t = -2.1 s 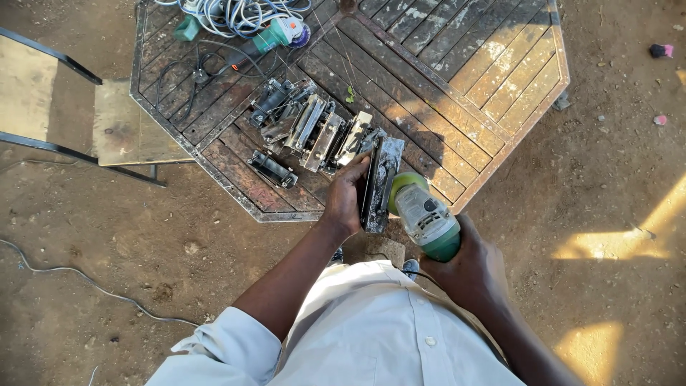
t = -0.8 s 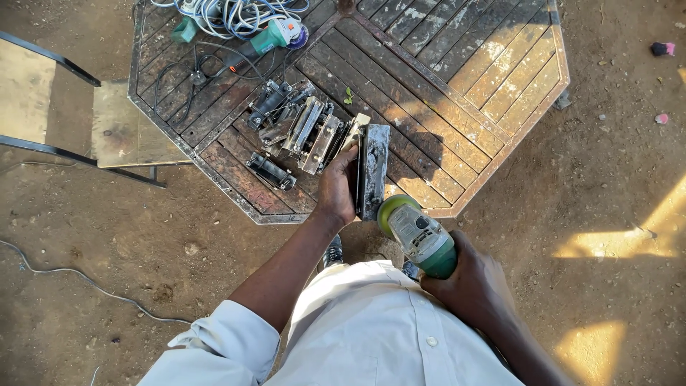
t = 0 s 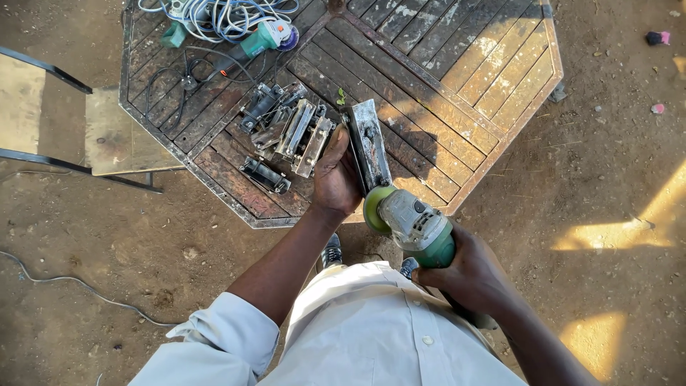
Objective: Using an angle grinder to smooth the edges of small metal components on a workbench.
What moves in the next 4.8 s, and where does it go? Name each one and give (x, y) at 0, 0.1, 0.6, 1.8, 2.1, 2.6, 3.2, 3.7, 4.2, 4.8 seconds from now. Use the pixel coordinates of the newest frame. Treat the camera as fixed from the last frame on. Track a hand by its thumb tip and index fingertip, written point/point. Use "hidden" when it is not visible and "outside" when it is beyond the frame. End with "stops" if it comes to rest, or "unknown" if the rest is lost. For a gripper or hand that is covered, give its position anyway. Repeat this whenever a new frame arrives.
green angle grinder with yellow disc: (429, 242) (430, 245) (432, 251) (441, 251) (448, 253) (443, 256) (459, 254) (463, 240) (467, 242) (469, 242)
rectangular metal bracket with bolts: (370, 148) (370, 149) (361, 150) (350, 150) (349, 152) (350, 156) (353, 179) (369, 211) (387, 197) (363, 186)
left hand: (346, 137)/(361, 123) (344, 137)/(362, 123) (334, 132)/(352, 120) (316, 128)/(346, 135) (313, 127)/(345, 142) (321, 127)/(345, 144) (356, 174)/(364, 156) (380, 222)/(395, 197) (384, 208)/(392, 186) (367, 183)/(356, 167)
right hand: (417, 278)/(421, 242) (417, 278)/(420, 240) (422, 281)/(423, 240) (430, 284)/(430, 260) (432, 284)/(440, 263) (430, 290)/(430, 269) (440, 286)/(446, 264) (441, 268)/(449, 243) (444, 264)/(454, 234) (445, 262)/(458, 240)

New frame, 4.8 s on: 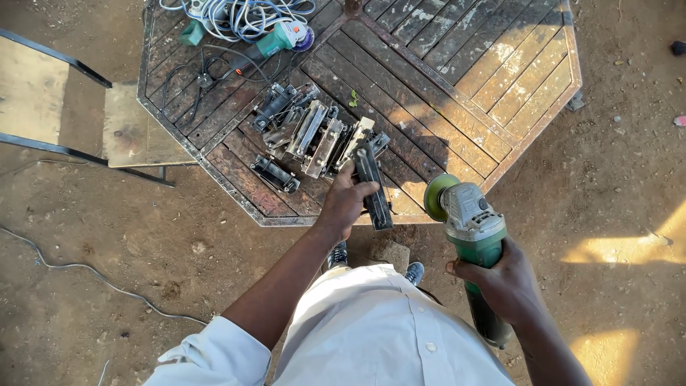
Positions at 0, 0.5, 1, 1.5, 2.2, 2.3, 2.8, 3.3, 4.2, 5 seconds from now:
green angle grinder with yellow disc: (477, 249) (481, 247) (487, 243) (486, 241) (459, 218) (449, 219) (445, 170) (497, 145) (447, 139) (460, 161)
rectangular metal bracket with bolts: (372, 188) (359, 173) (350, 144) (343, 116) (348, 150) (342, 149) (355, 102) (415, 103) (384, 128) (377, 87)
left hand: (376, 184)/(365, 168) (347, 196)/(356, 164) (349, 141)/(359, 136) (332, 129)/(340, 112) (344, 128)/(330, 141) (325, 113)/(328, 133) (332, 77)/(337, 81) (393, 86)/(391, 92) (362, 101)/(368, 97) (346, 76)/(346, 69)
right hand: (451, 268)/(466, 246) (453, 264)/(468, 248) (458, 258)/(472, 241) (457, 255)/(471, 240) (429, 235)/(444, 225) (420, 233)/(437, 221) (423, 191)/(445, 168) (493, 170)/(509, 148) (436, 165)/(457, 136) (461, 189)/(467, 164)

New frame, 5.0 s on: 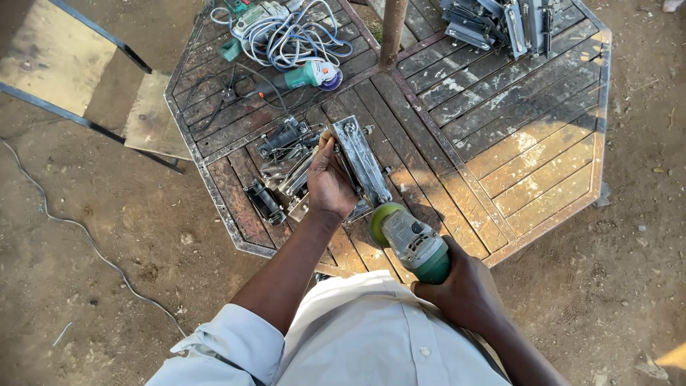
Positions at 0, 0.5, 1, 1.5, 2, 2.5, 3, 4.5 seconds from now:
green angle grinder with yellow disc: (424, 257) (437, 261) (446, 236) (452, 229) (455, 235) (459, 250) (462, 268) (483, 251)
rectangular metal bracket with bolts: (361, 162) (370, 166) (382, 191) (374, 223) (367, 226) (373, 217) (381, 211) (392, 225)
left hand: (333, 143)/(334, 137) (345, 143)/(348, 139) (370, 161)/(380, 156) (384, 190)/(388, 193) (376, 195)/(376, 194) (379, 185)/(383, 183) (380, 177)/(386, 175) (387, 238)/(389, 221)
right hand: (416, 288)/(431, 262) (428, 290)/(442, 264) (429, 261)/(449, 241) (436, 254)/(461, 241) (438, 258)/(468, 239) (434, 267)/(453, 251) (445, 296)/(448, 278) (458, 253)/(469, 249)

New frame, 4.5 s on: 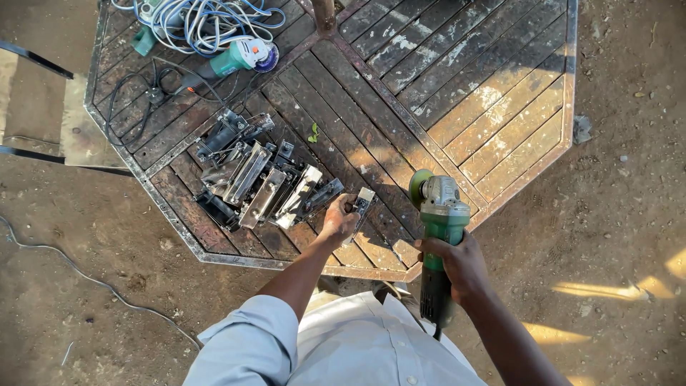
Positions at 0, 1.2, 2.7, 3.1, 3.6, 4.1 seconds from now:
green angle grinder with yellow disc: (441, 238) (458, 232) (364, 189) (355, 194) (368, 167) (365, 191)
rectangular metal bracket with bolts: (360, 207) (431, 118) stops
left hand: (356, 222)/(356, 204) (400, 156)/(408, 142) (345, 276)/(331, 231) (326, 265)/(331, 240) (384, 224)/(367, 217) (369, 228)/(350, 222)
right hand: (414, 245)/(428, 235) (435, 235)/(448, 226) (345, 184)/(348, 185) (335, 190)/(341, 184) (356, 184)/(369, 190) (386, 208)/(381, 197)

